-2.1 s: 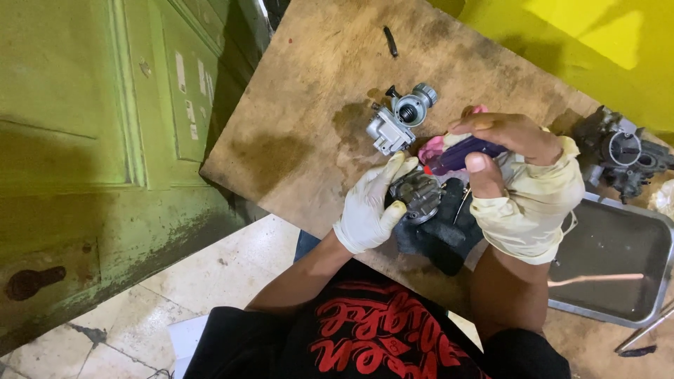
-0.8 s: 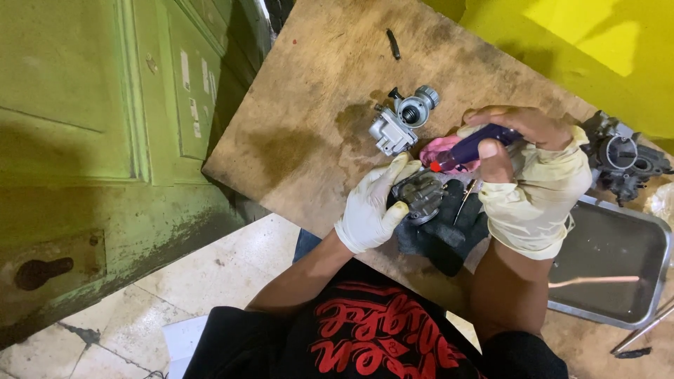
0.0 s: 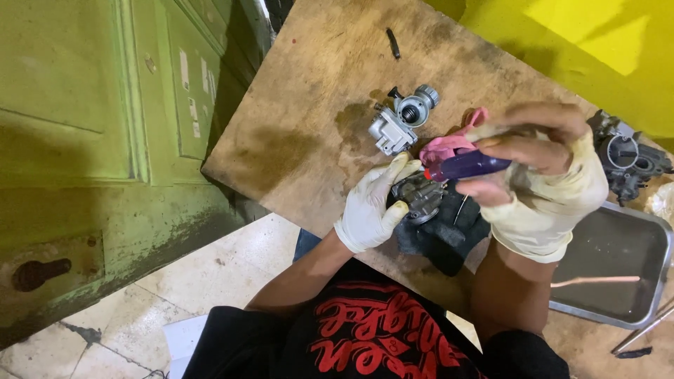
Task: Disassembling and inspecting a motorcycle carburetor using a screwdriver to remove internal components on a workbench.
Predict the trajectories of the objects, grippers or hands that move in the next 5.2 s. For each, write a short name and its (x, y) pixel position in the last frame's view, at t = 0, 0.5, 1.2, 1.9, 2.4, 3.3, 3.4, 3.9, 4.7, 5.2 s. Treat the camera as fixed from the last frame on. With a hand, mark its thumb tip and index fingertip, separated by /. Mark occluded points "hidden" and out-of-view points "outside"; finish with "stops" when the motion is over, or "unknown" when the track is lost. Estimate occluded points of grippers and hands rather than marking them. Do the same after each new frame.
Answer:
right hand: (469, 178)/(484, 146) (476, 189)/(474, 148) (474, 158)/(490, 127) (458, 176)/(468, 144) (486, 163)/(478, 147) (495, 165)/(487, 154) (490, 162)/(483, 153) (469, 176)/(480, 154) (480, 162)/(483, 141) (521, 184)/(484, 144)

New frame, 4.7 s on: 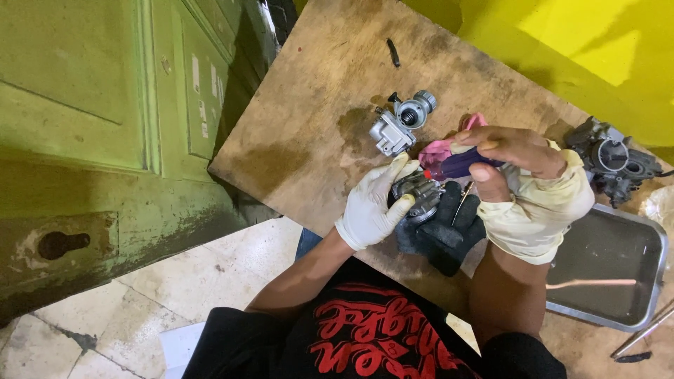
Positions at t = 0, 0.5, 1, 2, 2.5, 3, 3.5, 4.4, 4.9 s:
purple-handled screwdriver: (463, 163) (458, 160) (502, 162) (505, 155) (492, 116) (494, 166) (489, 170) (459, 155) (449, 153)
screwdriver shaft with red collar: (428, 174) (426, 171) (459, 166) (522, 155) (484, 162) (438, 171) (436, 174) (423, 172) (420, 170)
left hand: (410, 200)/(407, 159) (411, 199)/(407, 158) (412, 198)/(407, 157) (418, 203)/(381, 143) (416, 199)/(387, 144) (418, 200)/(387, 144) (416, 200)/(391, 145) stops
right hand: (476, 158)/(478, 137) (515, 182)/(480, 144) (491, 179)/(450, 171) (404, 194)/(420, 175) (465, 117)/(440, 131) (521, 161)/(497, 160) (514, 167)/(493, 164) (467, 166)/(479, 129) (447, 172)/(457, 131)

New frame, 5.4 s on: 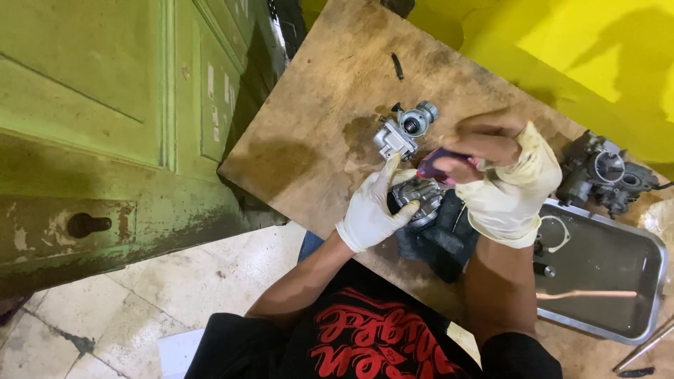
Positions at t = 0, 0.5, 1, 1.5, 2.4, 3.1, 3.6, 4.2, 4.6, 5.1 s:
purple-handled screwdriver: (439, 160) (445, 152) (441, 155) (444, 151) (441, 158) (450, 148) (447, 150) (451, 150) (443, 157) (449, 157)
right hand: (439, 156)/(456, 131) (436, 156)/(444, 125) (443, 163)/(449, 130) (446, 155)/(449, 128) (445, 156)/(454, 126) (456, 150)/(449, 120) (463, 144)/(455, 128) (470, 166)/(462, 123) (453, 162)/(454, 132) (446, 158)/(450, 133)

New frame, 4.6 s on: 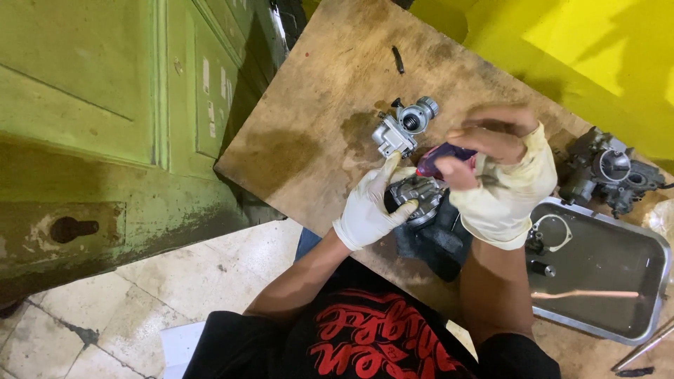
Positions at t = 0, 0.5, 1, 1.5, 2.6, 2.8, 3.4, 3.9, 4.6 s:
purple-handled screwdriver: (441, 158) (447, 158) (448, 157) (427, 154) hidden hidden (509, 197) (608, 226) (602, 244)
gray metal float bowl: (420, 194) (419, 193) (417, 190) (413, 189) (416, 185) (417, 188) (480, 192) (584, 210) (588, 216)
left hand: (415, 204)/(399, 154) (415, 204)/(398, 154) (415, 203)/(396, 152) (416, 203)/(380, 145) (432, 227)/(387, 146) (432, 225)/(387, 144) (431, 228)/(401, 151) (433, 225)/(399, 151) (428, 221)/(393, 149)
right hand: (452, 163)/(453, 132) (444, 159)/(448, 134) (465, 145)/(466, 138) (420, 162)/(412, 168) (400, 209)/(442, 191) (406, 212)/(447, 190) (472, 211)/(482, 168) (571, 228)/(576, 178) (564, 227)/(614, 213)

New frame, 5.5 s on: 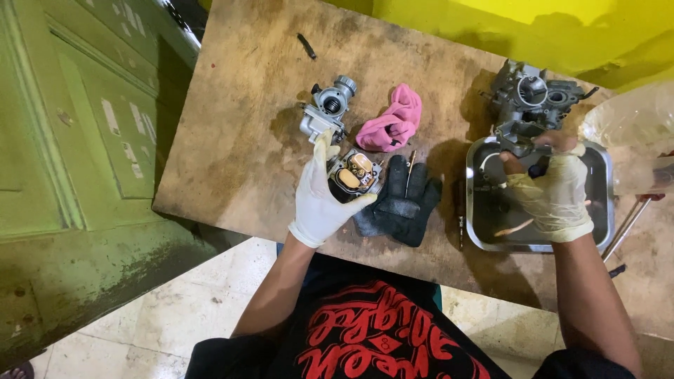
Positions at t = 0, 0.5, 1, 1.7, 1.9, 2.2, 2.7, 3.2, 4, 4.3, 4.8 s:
purple-handled screwdriver: (537, 168) (543, 171) (542, 180) (571, 170) (563, 170) (550, 171) (520, 172) (446, 186) (449, 136) (434, 135) (408, 150)
gray metal float bowl: (521, 140) (526, 140) (512, 152) (550, 176) (556, 177) stops
left hand: (377, 196)/(321, 140) (377, 197)/(320, 140) (378, 197)/(324, 139) (378, 196)/(325, 139) (377, 197)/(324, 138) (376, 196)/(323, 140) (377, 198)/(328, 140) (374, 194)/(331, 139) (374, 191)/(327, 137) (370, 190)/(320, 134) (365, 187)/(316, 134)
right hand: (509, 155)/(543, 141) (513, 157)/(547, 148) (493, 173)/(542, 145) (541, 174)/(558, 167) (538, 171)/(562, 166) (545, 166)/(571, 162) (482, 159)/(488, 148) (455, 166)/(448, 165) (438, 148)/(457, 132) (431, 155)/(438, 135) (426, 173)/(426, 144)

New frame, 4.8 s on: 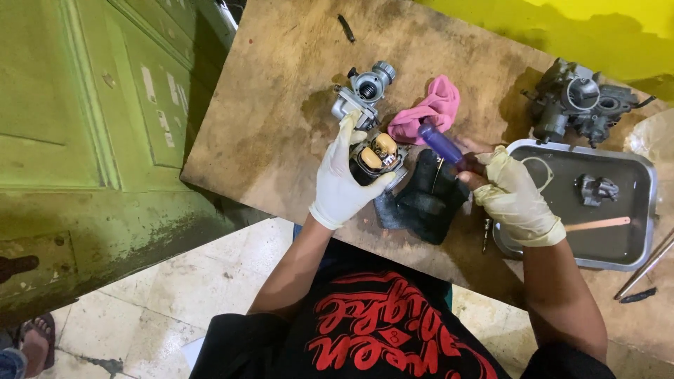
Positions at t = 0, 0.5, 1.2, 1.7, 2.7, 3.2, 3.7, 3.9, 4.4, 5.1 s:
purple-handled screwdriver: (441, 144) (450, 137) (432, 156) (420, 150) (394, 38) (383, 39) (417, 66) (423, 76) (395, 82) (447, 107)
screwdriver shaft with red collar: hidden hidden (465, 178) (462, 171) (533, 106) (524, 94) (470, 94) (475, 100) (426, 129) (445, 166)
carburetor body with tan floats: (377, 157) (383, 168) stops
left hand: (393, 178)/(349, 119) (401, 190)/(363, 127) (357, 162)/(347, 118) (375, 152)/(363, 105) (389, 35)/(390, 2) (375, 35)/(382, 9) (409, 60)/(414, 36) (417, 70)/(421, 49) (395, 71)/(397, 58) (413, 87)/(429, 97)
right hand: (458, 170)/(461, 140) (462, 164)/(464, 144) (455, 177)/(449, 157) (445, 175)/(441, 147) (502, 109)/(502, 106) (545, 105)/(556, 95) (473, 108)/(485, 91) (473, 113)/(485, 96) (469, 115)/(479, 83) (438, 139)/(468, 69)

